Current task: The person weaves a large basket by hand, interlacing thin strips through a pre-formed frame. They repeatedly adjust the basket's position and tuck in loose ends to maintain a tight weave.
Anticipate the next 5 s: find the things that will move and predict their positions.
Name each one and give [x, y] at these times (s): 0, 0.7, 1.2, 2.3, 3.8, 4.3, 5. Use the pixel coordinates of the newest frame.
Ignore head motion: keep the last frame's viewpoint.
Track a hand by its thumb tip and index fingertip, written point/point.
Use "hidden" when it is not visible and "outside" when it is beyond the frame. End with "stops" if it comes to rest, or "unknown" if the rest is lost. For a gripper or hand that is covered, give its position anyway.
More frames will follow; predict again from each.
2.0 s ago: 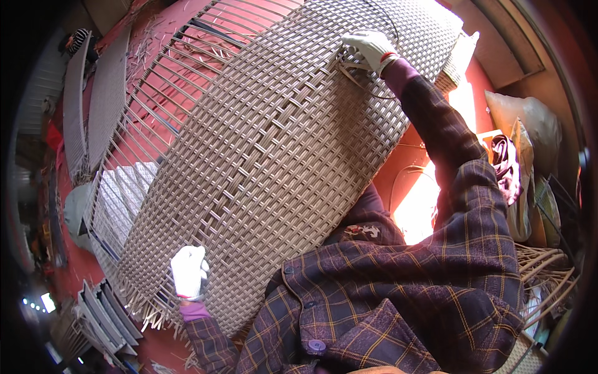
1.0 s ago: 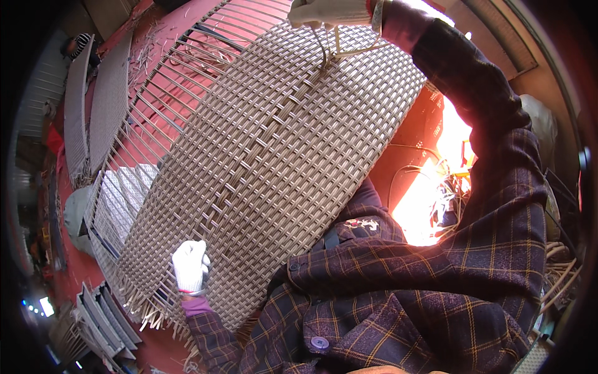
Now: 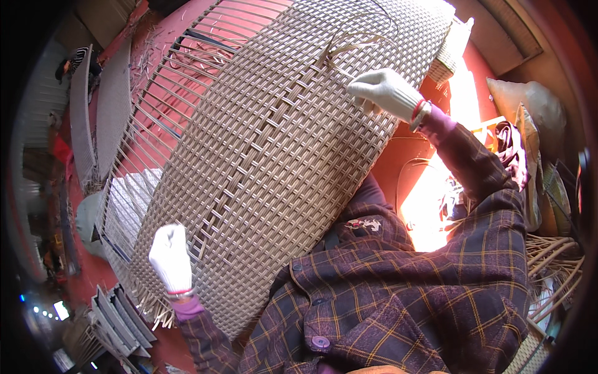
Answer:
thin tan weaving strips: [344, 71] [348, 48] [339, 39] [347, 50] [315, 54] [326, 61] [208, 230]
left hand: [180, 229]/[179, 230] [324, 53]/[323, 48] [309, 51]/[313, 53] [325, 46]/[322, 23] [246, 61]/[252, 72] [240, 66]/[244, 53] [204, 250]/[200, 244]
right hand: [350, 88]/[356, 99] [366, 76]/[356, 75] [363, 61]/[352, 61] [339, 35]/[325, 34] [418, 62]/[394, 62] [423, 72]/[404, 72] [218, 208]/[214, 205]

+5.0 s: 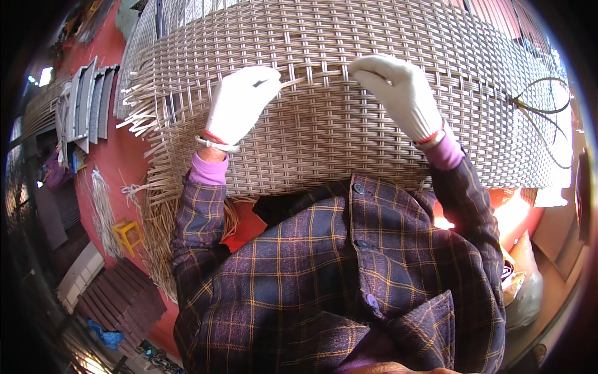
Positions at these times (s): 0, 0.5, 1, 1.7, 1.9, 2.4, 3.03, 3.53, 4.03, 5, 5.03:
thin tan weaving strips: [313, 77] [309, 72] [313, 69] [256, 74] [228, 84] [294, 72] [279, 76] [288, 77] [243, 93] [264, 83] [264, 84]
left hand: [277, 88]/[278, 80] [282, 88]/[287, 80] [282, 78]/[296, 68] [265, 94]/[270, 77] [219, 106]/[222, 98] [272, 99]/[289, 80] [274, 89]/[288, 77] [277, 77]/[285, 85] [222, 102]/[239, 101] [246, 95]/[257, 84] [247, 96]/[256, 80]
right hand: [360, 74]/[352, 66] [331, 71]/[333, 67] [330, 72]/[335, 67] [271, 78]/[270, 73] [229, 98]/[227, 89] [309, 76]/[314, 78] [290, 78]/[290, 76] [294, 80]/[294, 74] [248, 93]/[245, 86] [280, 84]/[288, 89] [280, 86]/[288, 91]

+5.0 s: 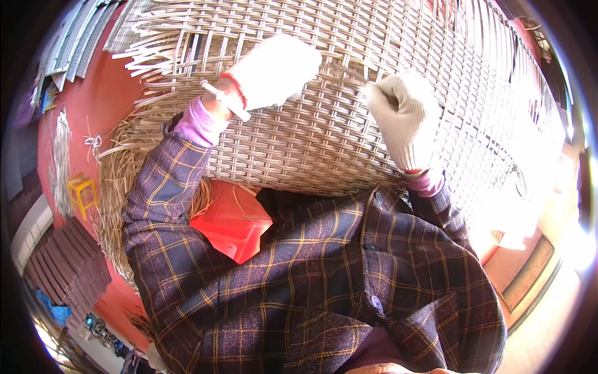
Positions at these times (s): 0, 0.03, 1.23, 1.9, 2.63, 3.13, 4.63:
thin tan weaving strips: [346, 72] [346, 73] [330, 67] [279, 47] [273, 52] [271, 54] [504, 166]
left hand: [317, 74]/[325, 66] [319, 75]/[329, 63] [311, 56]/[321, 63] [245, 81]/[264, 50] [267, 73]/[283, 53] [269, 57]/[252, 72] [221, 61]/[216, 69]
right hand: [370, 84]/[374, 92] [368, 85]/[374, 94] [336, 75]/[341, 67] [293, 60]/[292, 51] [310, 71]/[311, 72] [280, 71]/[283, 68] [508, 176]/[503, 169]

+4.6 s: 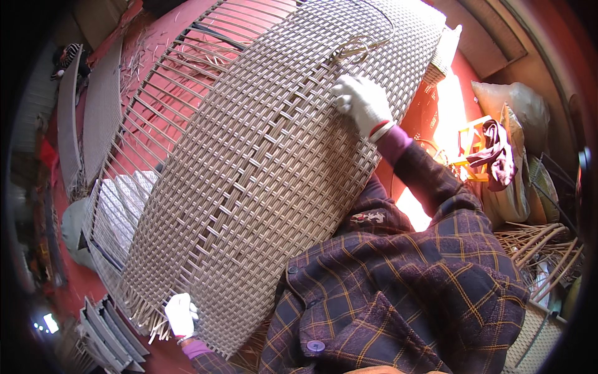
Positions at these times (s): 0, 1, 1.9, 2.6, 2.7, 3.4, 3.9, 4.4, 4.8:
thin tan weaving strips: [353, 50] [336, 40] [336, 46] [351, 48] [335, 60] [171, 288] [161, 337] [180, 313] [173, 308]
left hand: [184, 294]/[189, 298] [181, 295]/[185, 300] [181, 294]/[186, 300] [188, 292]/[192, 299] [190, 292]/[194, 298] [173, 311]/[166, 310] [185, 307]/[181, 307] [182, 313]/[178, 314] [183, 321]/[178, 324]
right hand: [339, 77]/[335, 77] [348, 23]/[346, 24] [333, 9]/[327, 1] [351, 24]/[339, 16] [317, 35]/[299, 27] [182, 287]/[187, 282] [154, 339]/[150, 332] [164, 298]/[162, 292] [178, 300]/[176, 295]

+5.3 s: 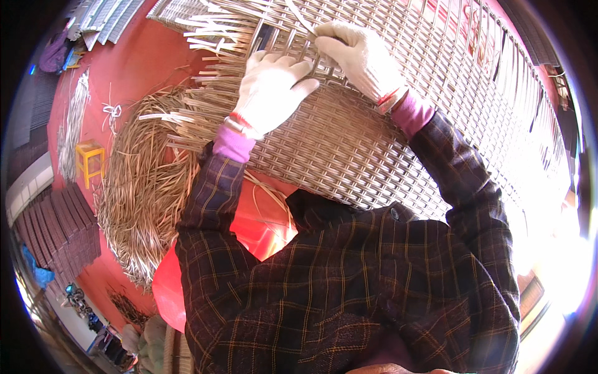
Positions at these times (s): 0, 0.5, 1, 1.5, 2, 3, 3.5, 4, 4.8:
thin tan weaving strips: [308, 33] [308, 25] [255, 62] [304, 74] [354, 146] [349, 116] [348, 85] [359, 111] [343, 102]
left hand: [312, 85]/[308, 67] [329, 73]/[317, 58] [329, 63]/[331, 61] [266, 69]/[263, 44] [313, 98]/[329, 84] [322, 114]/[326, 106] [319, 84]/[323, 77] [332, 53]/[336, 66] [326, 50]/[326, 70]
right hand: [320, 41]/[315, 35] [321, 37]/[315, 32] [338, 54]/[329, 43] [346, 91]/[336, 83] [365, 120]/[352, 117] [356, 130]/[343, 143] [366, 94]/[363, 100] [354, 65]/[362, 73] [338, 76]/[339, 69]

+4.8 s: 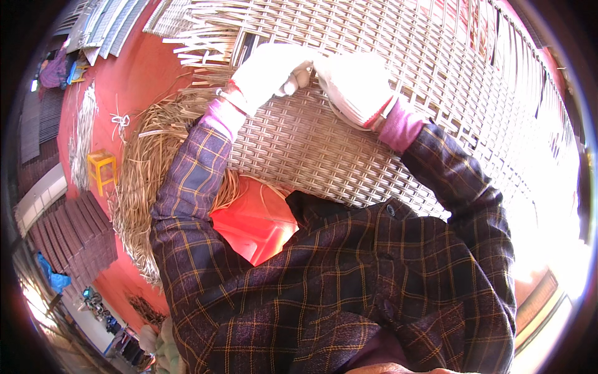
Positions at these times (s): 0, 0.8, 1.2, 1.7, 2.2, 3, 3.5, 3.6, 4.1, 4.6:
thin tan weaving strips: [331, 101] [339, 57] [290, 47] [295, 48] [283, 46] [263, 41] [265, 32] [280, 38] [209, 58] [326, 70]
left hand: [307, 51]/[311, 71] [310, 59]/[318, 72] [275, 55]/[278, 59] [278, 71]/[280, 55] [279, 52]/[288, 54] [257, 45]/[256, 54] [250, 43]/[250, 48] [250, 42]/[254, 34] [181, 43]/[177, 40] [286, 36]/[293, 20]
right hand: [324, 75]/[325, 69] [372, 58]/[351, 47] [317, 50]/[309, 45] [306, 49]/[316, 58] [287, 50]/[297, 52] [269, 40]/[266, 38] [283, 32]/[280, 24] [312, 26]/[309, 16] [367, 120]/[362, 103] [378, 107]/[372, 93]

